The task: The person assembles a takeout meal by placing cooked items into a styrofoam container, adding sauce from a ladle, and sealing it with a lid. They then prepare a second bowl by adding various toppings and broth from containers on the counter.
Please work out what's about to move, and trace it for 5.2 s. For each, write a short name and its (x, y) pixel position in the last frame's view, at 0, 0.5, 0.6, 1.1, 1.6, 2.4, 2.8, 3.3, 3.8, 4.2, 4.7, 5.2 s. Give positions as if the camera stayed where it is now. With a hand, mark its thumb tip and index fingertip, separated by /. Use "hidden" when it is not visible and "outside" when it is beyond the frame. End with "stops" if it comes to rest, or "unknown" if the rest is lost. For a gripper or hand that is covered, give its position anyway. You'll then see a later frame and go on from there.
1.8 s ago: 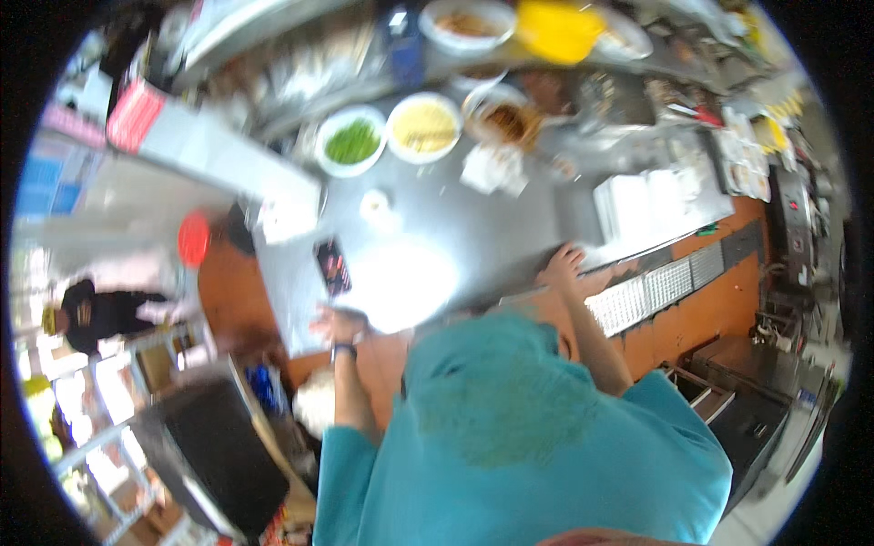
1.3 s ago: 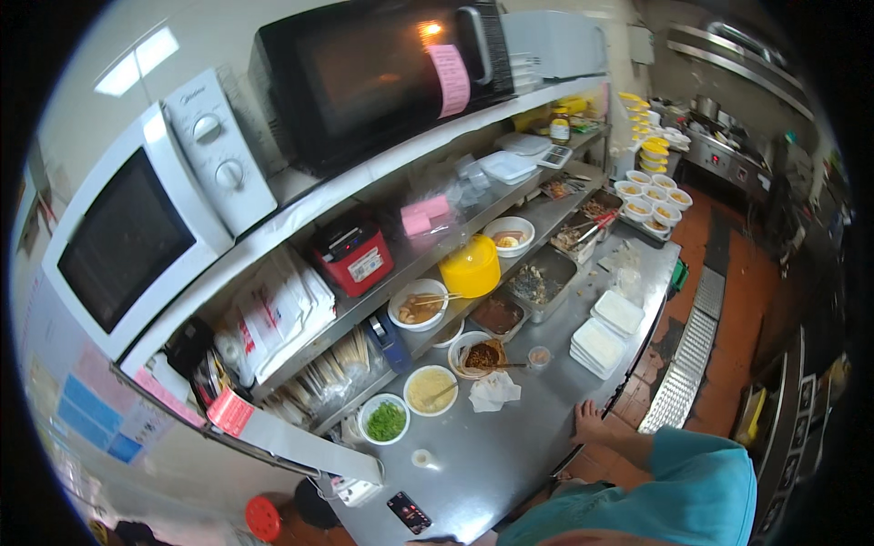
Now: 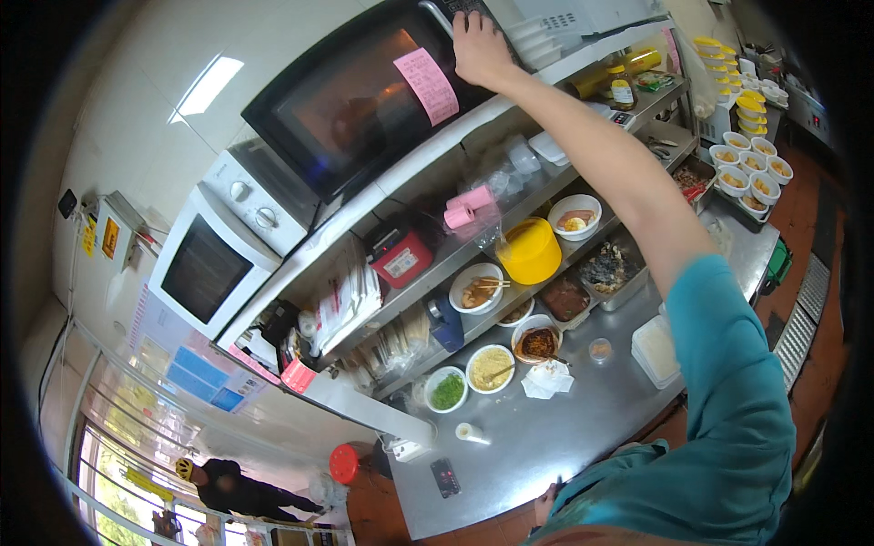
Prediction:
black microwave door: (355, 100) (354, 94) (362, 96) (214, 237) (226, 243) hidden hidden hidden hidden hidden hidden hidden
takeout bowl with yellow lid: hidden hidden hidden (376, 114) (383, 94) (503, 416) (517, 451) (480, 462) (480, 462) (480, 462) (537, 454) (550, 435)
small roll of plastic wrap: (470, 433) (470, 433) (470, 433) (470, 433) (470, 433) (470, 433) (470, 433) (470, 433) (504, 443) (522, 450) (600, 427) (571, 472)
left hand: (549, 484)/(556, 491) (521, 436)/(523, 444) (486, 412)/(486, 415) (402, 376)/(285, 374) (457, 350)/(434, 332) (501, 427)/(514, 412) (515, 461)/(518, 451) (483, 441)/(457, 440) (505, 454)/(480, 444) (490, 448)/(491, 443) (540, 419)/(537, 420) (531, 451)/(540, 451)
right hand: (459, 47)/(460, 14) (453, 52)/(461, 21) (452, 33)/(456, 17) (391, 89)/(400, 99) (392, 49)/(394, 59) (584, 389)/(588, 394) (570, 435)/(570, 435) (579, 433)/(581, 432) (487, 456)/(494, 425) (507, 459)/(499, 434) (596, 443)/(592, 410) (559, 469)/(565, 463)

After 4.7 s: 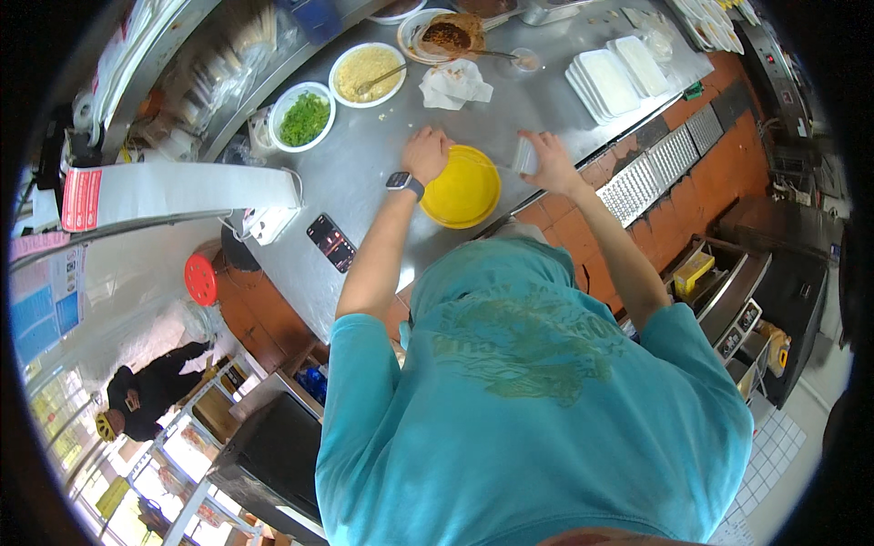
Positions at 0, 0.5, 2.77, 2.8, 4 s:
takeout bowl with yellow lid: (459, 187) (456, 162) (482, 177) (481, 179) (525, 149)
small roll of plastic wrap: (526, 156) (488, 209) (458, 219) (457, 217) (360, 186)
left hand: (447, 140)/(442, 142) (435, 185)/(445, 185) (474, 216)/(469, 207) (466, 215)/(458, 207) (126, 27)/(112, 44)
right hand: (528, 175)/(523, 133) (485, 207)/(483, 199) (499, 195)/(505, 170) (499, 195)/(502, 167) (552, 147)/(557, 150)

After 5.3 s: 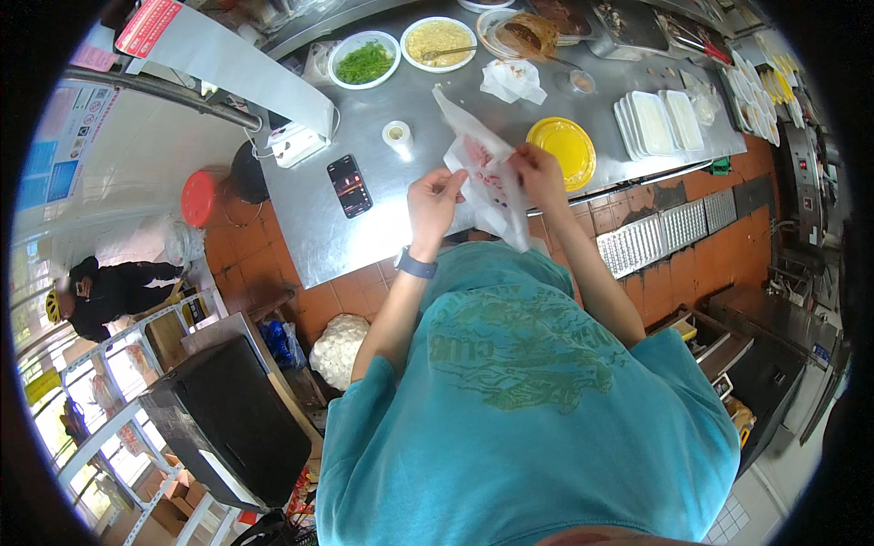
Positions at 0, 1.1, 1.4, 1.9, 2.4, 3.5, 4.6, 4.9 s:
takeout bowl with yellow lid: (561, 153) (561, 153) (561, 153) (557, 167) (445, 177) (503, 155) stops
white plastic bag with red print: (488, 175) (470, 186) (477, 174) (466, 174) (443, 190) (463, 187) (475, 174) (474, 178)
lidded rectangular box of rice: (651, 123) (651, 123) (651, 123) (651, 123) (651, 123) (651, 123) (653, 130) (627, 147)
left hand: (460, 171)/(461, 180) (452, 183)/(455, 149) (464, 177)/(467, 162) (453, 201)/(454, 197) (434, 220)/(435, 221) (405, 188)/(411, 175) (459, 218)/(457, 194) (455, 230)/(459, 217)
right hand: (514, 160)/(514, 157) (504, 196)/(501, 185) (554, 180)/(550, 188) (585, 189)/(584, 176) (494, 213)/(488, 199) (509, 161)/(502, 154) (670, 153)/(670, 156) (631, 161)/(628, 146)

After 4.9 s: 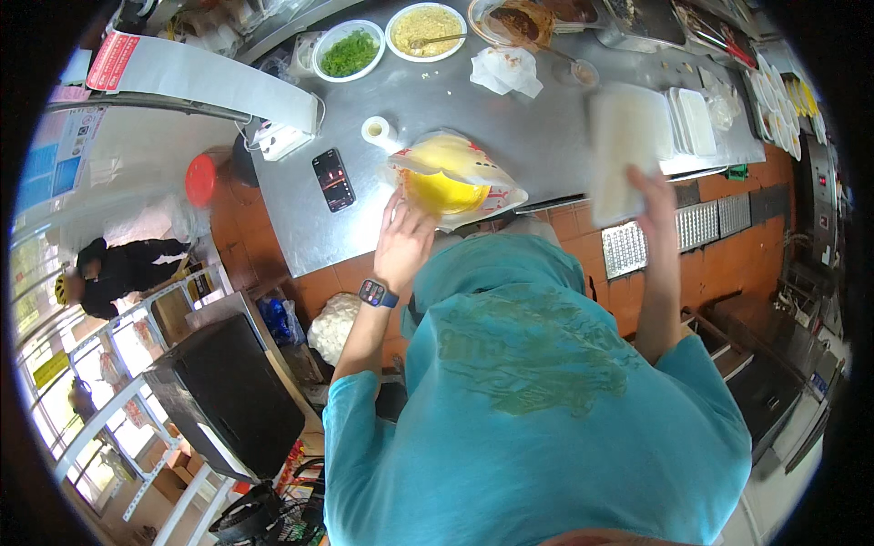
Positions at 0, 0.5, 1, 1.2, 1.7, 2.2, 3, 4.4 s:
white plastic bag with red print: (453, 177) (451, 178) (447, 177) (448, 161) (446, 154) (444, 153) (443, 144) (440, 156)
lidded rectangular box of rice: (621, 153) (432, 178) (441, 157) stops
wrapped chopsticks and spoon packet: hidden hidden hidden hidden outside outside (434, 139) (455, 152)
left hand: (431, 231)/(435, 218) (427, 247)/(433, 236) (401, 155)/(405, 140) (400, 154)/(406, 145) outside (285, 2)/(276, 6) (437, 206)/(438, 204) (403, 161)/(405, 172)
right hand: (627, 168)/(627, 149) (453, 194)/(453, 173) (500, 146)/(495, 136) (493, 134)/(486, 129) (507, 144)/(504, 136) (484, 131)/(478, 110) (428, 147)/(438, 116) (464, 142)/(445, 131)

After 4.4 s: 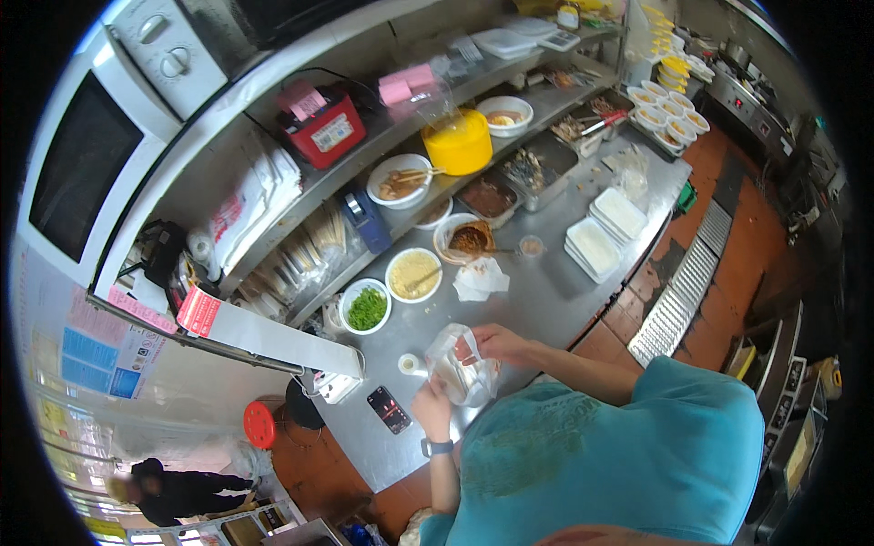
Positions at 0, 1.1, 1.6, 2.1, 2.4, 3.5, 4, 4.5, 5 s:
lidded rectangular box of rice: (457, 371) (457, 371) (457, 371) (457, 371) (457, 371) (460, 363) (542, 288) (549, 326) (591, 249)
wrapped chopsticks and spoon packet: (456, 371) (456, 371) (456, 371) (456, 371) (456, 371) (457, 358) (559, 281) (566, 312) (606, 236)
left hand: (436, 378)/(441, 386) (433, 377)/(445, 379) (436, 372)/(444, 374) (435, 378)/(420, 378) (441, 378)/(419, 365) (415, 353)/(415, 354) (437, 362)/(433, 358) (535, 328)/(531, 322) (573, 258)/(557, 259)
right hand: (471, 348)/(456, 346) (469, 358)/(473, 354) (461, 350)/(461, 356) (498, 326)/(485, 317) (487, 379)/(485, 376) (452, 366)/(454, 335) (556, 293)/(545, 271) (542, 336)/(538, 306) (611, 253)/(605, 246)

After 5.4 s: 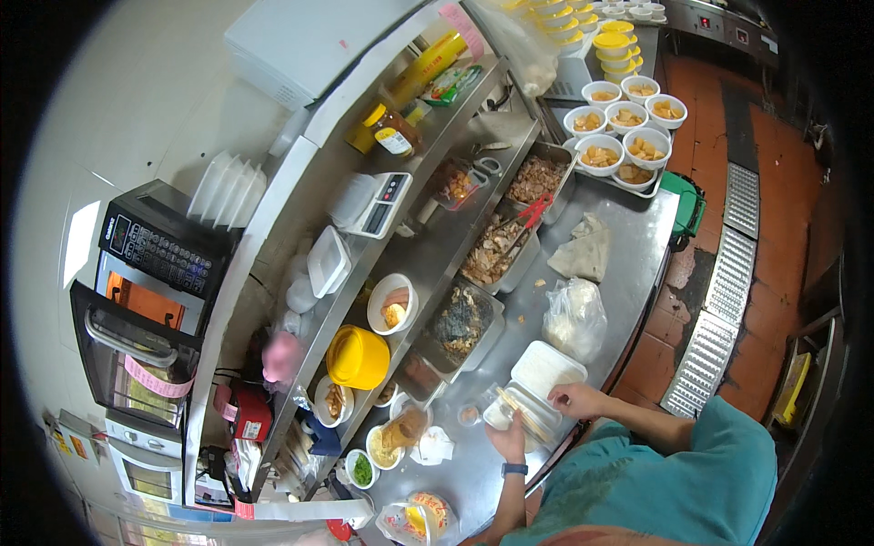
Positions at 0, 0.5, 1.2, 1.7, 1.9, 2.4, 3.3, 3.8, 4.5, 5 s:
empty white rectangular container: (328, 261) (328, 261) (328, 261) (326, 257) (327, 255) (300, 247) (529, 374) stops
pink order receipt: (224, 401) (224, 401) (224, 401) (224, 401) (224, 401) (224, 401) (229, 409) (382, 472) (366, 512) (364, 514)
left hand: (518, 411)/(493, 412) (524, 406)/(495, 411) (529, 473)/(542, 482) (545, 485)/(558, 491) (541, 484)/(553, 491) (540, 507)/(551, 513) (235, 416)/(231, 424) (390, 479)/(390, 476) (369, 514)/(368, 500) (373, 515)/(358, 500)
right hand: (555, 406)/(551, 399) (555, 401)/(550, 397) (360, 289)/(360, 283) (337, 277)/(332, 276) (338, 274)/(331, 276) (318, 265)/(309, 261) (558, 402)/(543, 393) (424, 489)/(419, 475) (316, 431)/(324, 429) (336, 464)/(336, 462)

